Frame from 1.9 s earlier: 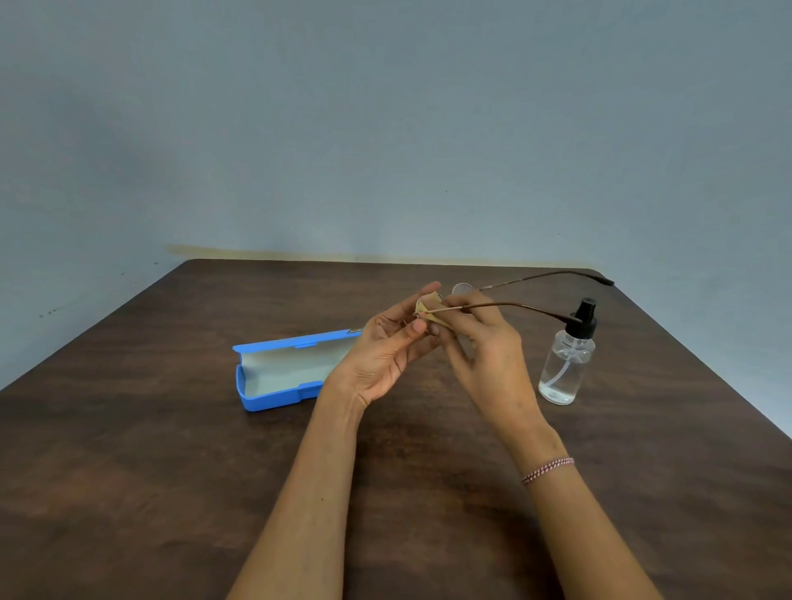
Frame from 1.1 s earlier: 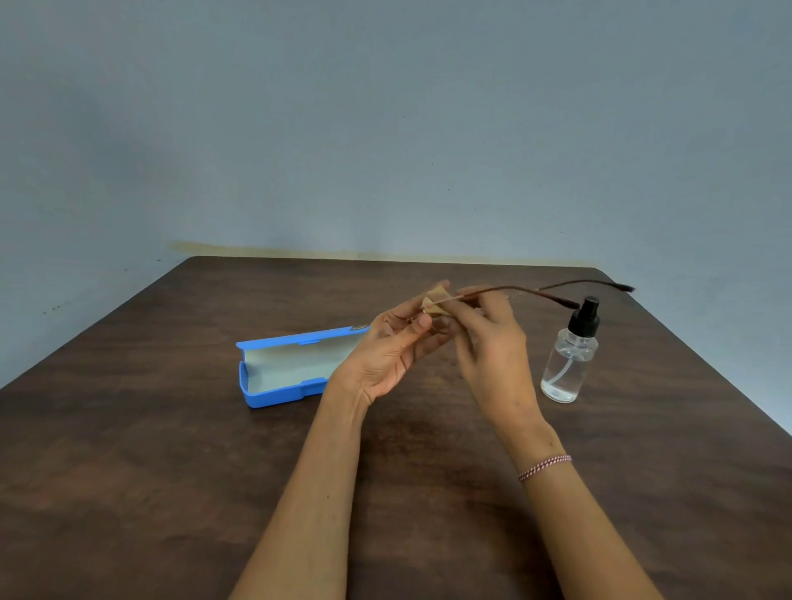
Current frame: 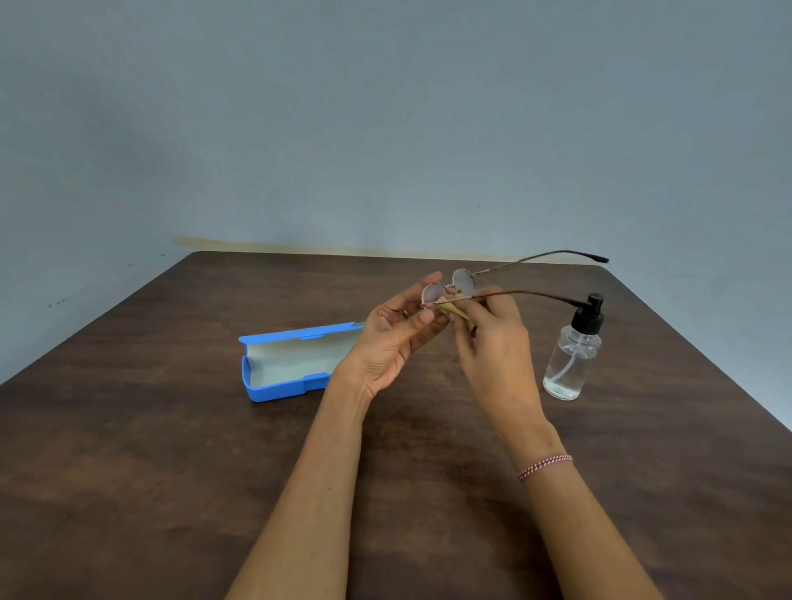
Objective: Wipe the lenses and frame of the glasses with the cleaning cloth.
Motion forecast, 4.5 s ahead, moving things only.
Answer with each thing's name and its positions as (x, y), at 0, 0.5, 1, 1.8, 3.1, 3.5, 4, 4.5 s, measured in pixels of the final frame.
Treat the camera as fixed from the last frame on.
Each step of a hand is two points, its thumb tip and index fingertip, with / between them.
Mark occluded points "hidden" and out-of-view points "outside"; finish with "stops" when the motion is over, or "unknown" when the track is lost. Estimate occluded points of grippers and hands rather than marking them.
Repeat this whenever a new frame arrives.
round wire-frame glasses: (449, 288) (443, 289) (457, 305) (450, 300) (450, 300) (454, 303) (456, 302) (442, 296)
yellow cleaning cloth: (453, 308) (436, 308) (449, 300) (448, 307) (488, 293) (456, 310) (494, 299) (443, 315)
left hand: (443, 315)/(447, 278) (432, 306)/(439, 277) (448, 318)/(461, 293) (444, 311)/(454, 291) (440, 313)/(450, 285) (448, 319)/(457, 288) (439, 315)/(452, 286) (433, 316)/(443, 284)
right hand: (458, 316)/(447, 295) (442, 323)/(435, 303) (463, 310)/(448, 284) (449, 302)/(443, 286) (485, 292)/(496, 272) (450, 315)/(459, 301) (494, 292)/(511, 280) (432, 316)/(428, 295)

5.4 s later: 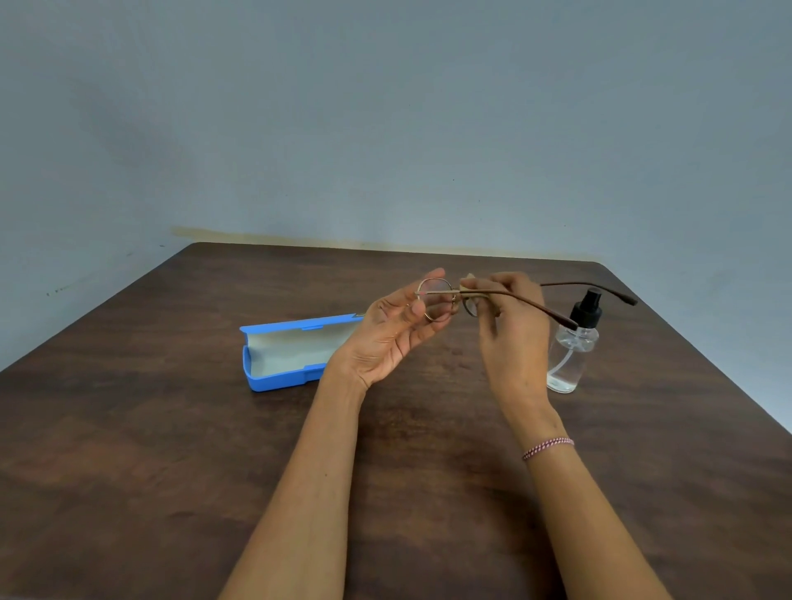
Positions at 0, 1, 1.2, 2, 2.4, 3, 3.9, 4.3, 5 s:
round wire-frame glasses: (457, 294) (434, 282) (445, 283) (430, 289) (416, 281) (433, 301) (417, 294) (425, 307) (414, 293)
yellow cleaning cloth: (469, 285) (455, 286) (471, 300) (465, 305) (446, 292) (441, 283) (441, 297) (435, 286) (440, 298)
left hand: (434, 302)/(450, 275) (405, 285)/(421, 264) (412, 286)/(432, 269) (453, 300)/(466, 284) (440, 292)/(451, 273) (456, 313)/(463, 299) (450, 302)/(444, 269) (452, 312)/(452, 277) (436, 305)/(439, 276)
right hand: (484, 298)/(471, 276) (444, 310)/(455, 272) (468, 313)/(469, 282) (454, 315)/(458, 290) (459, 310)/(448, 284) (467, 310)/(442, 280) (451, 309)/(440, 284) (457, 308)/(439, 282) (452, 316)/(441, 292)

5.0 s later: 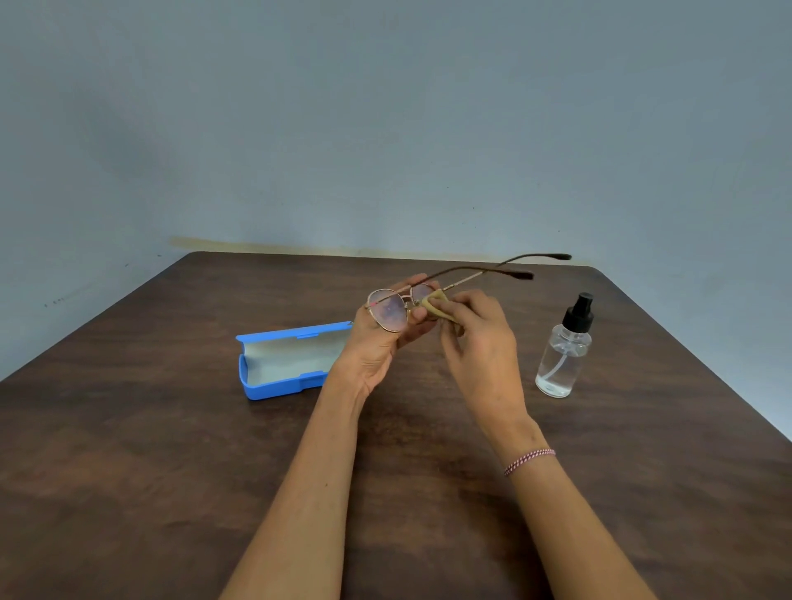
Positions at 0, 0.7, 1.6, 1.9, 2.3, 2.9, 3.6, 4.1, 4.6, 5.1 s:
round wire-frame glasses: (408, 299) (394, 285) (414, 295) (418, 298) (418, 295) (429, 300) (414, 293) (421, 299) (416, 288) (453, 302)
yellow cleaning cloth: (434, 304) (436, 298) (433, 298) (435, 298) (453, 295) (458, 290) (449, 302) (441, 302) (445, 303) (486, 293)
left hand: (430, 311)/(433, 283) (420, 292)/(423, 274) (438, 311)/(445, 289) (445, 317)/(452, 299) (445, 312)/(445, 292) (451, 321)/(455, 308) (438, 309)/(444, 292) (442, 316)/(446, 287) (432, 298)/(444, 296) (405, 272)/(434, 265)
right hand: (446, 322)/(435, 298) (450, 318)/(439, 296) (446, 314)/(434, 289) (447, 313)/(437, 284) (459, 290)/(458, 281) (463, 299)/(460, 282) (447, 309)/(451, 280) (458, 317)/(443, 286) (456, 315)/(444, 286) (496, 288)/(480, 263)

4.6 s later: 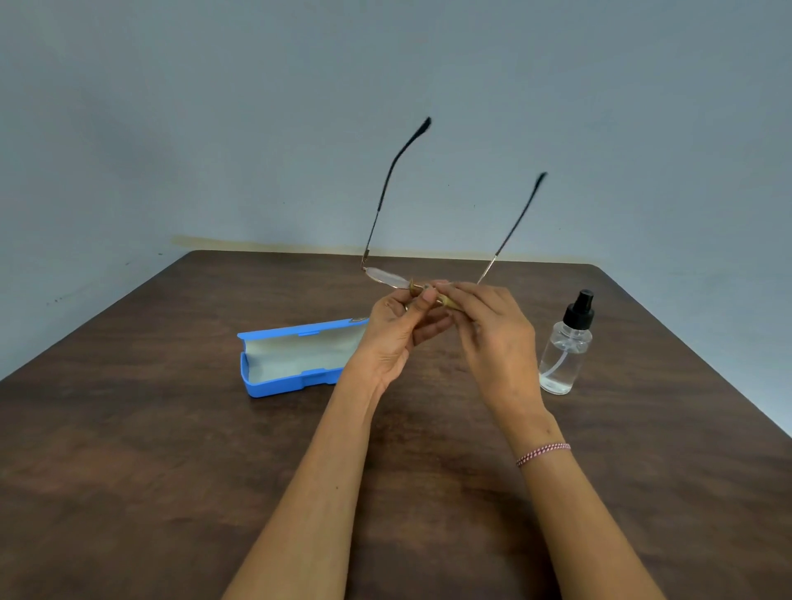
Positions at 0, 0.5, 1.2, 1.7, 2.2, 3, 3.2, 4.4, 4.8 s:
round wire-frame glasses: (417, 286) (454, 299) (461, 305) (457, 304) (427, 278) (440, 306) (423, 277) (445, 300) (447, 303)
yellow cleaning cloth: (447, 301) (488, 290) (496, 286) (456, 244) (420, 297) (429, 282) (413, 293) (477, 266) (498, 271)
left hand: (434, 295)/(446, 294) (406, 268)/(435, 263) (422, 297)/(448, 263) (425, 296)/(449, 259) (421, 298)/(439, 262) (429, 303)/(450, 280) (418, 290)/(438, 261) stops
right hand: (457, 312)/(445, 284) (497, 285)/(481, 260) (502, 280)/(493, 260) (474, 252)/(463, 223) (433, 304)/(421, 277) (446, 296)/(431, 264) (434, 308)/(414, 275) (486, 255)/(487, 228) (509, 258)/(510, 242)

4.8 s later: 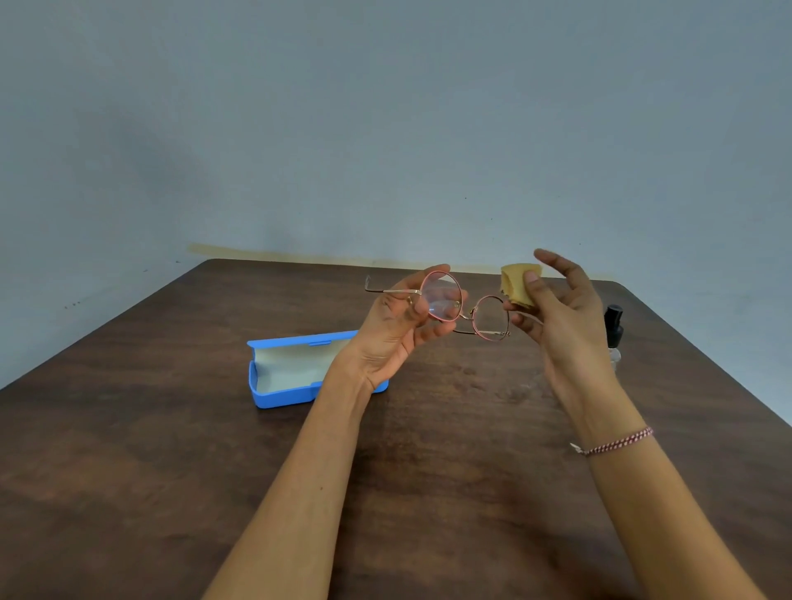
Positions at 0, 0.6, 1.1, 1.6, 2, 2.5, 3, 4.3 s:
round wire-frame glasses: (467, 314) (478, 324) (462, 310) (453, 306) (455, 306) (442, 302) (448, 288) (447, 271)
yellow cleaning cloth: (520, 283) (484, 283) (465, 288) (453, 286) (457, 282) (445, 286) (448, 293) (447, 284)
left hand: (442, 302)/(458, 271) (466, 320)/(477, 284) (456, 311)/(467, 277) (455, 313)/(465, 274) (457, 313)/(466, 277) (449, 308)/(460, 271) (421, 283)/(428, 250) (412, 279)/(418, 243)
right hand: (532, 269)/(532, 253) (479, 282)/(496, 264) (478, 301)/(471, 270) (465, 301)/(463, 275) (463, 300)/(457, 271) (459, 309)/(445, 273) (466, 311)/(450, 284) (465, 316)/(449, 278)

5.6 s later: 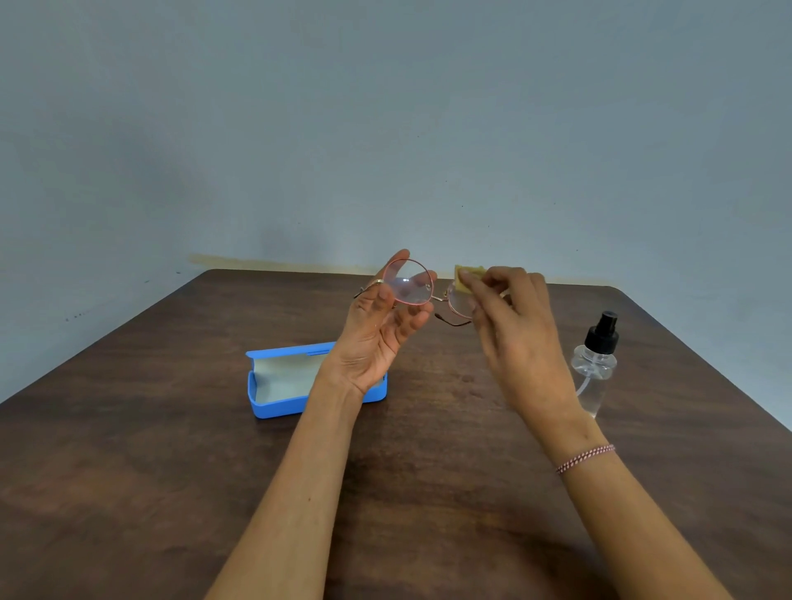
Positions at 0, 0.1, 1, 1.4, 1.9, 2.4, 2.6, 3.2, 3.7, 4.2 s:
round wire-frame glasses: (439, 298) (437, 299) (433, 294) (435, 296) (436, 294) (415, 301) (405, 300) (407, 308) (396, 307) (389, 307)
yellow cleaning cloth: (468, 278) (454, 283) (464, 293) (463, 294) (464, 295) (445, 307) (435, 312) (437, 293) (419, 308) (414, 317)
left hand: (400, 285)/(416, 255) (398, 284)/(415, 256) (464, 302)/(470, 256) (451, 296)/(465, 257) (447, 301)/(471, 276) (439, 304)/(457, 280) (426, 301)/(456, 276) (429, 311)/(451, 281) (414, 307)/(439, 279) (410, 308)/(434, 280)
right hand: (477, 301)/(469, 266) (450, 311)/(454, 273) (477, 301)/(466, 284) (479, 306)/(463, 286) (478, 312)/(461, 287) (459, 320)/(442, 298) (448, 324)/(431, 300) (447, 315)/(440, 283) (432, 328)/(422, 299) (425, 334)/(417, 307)

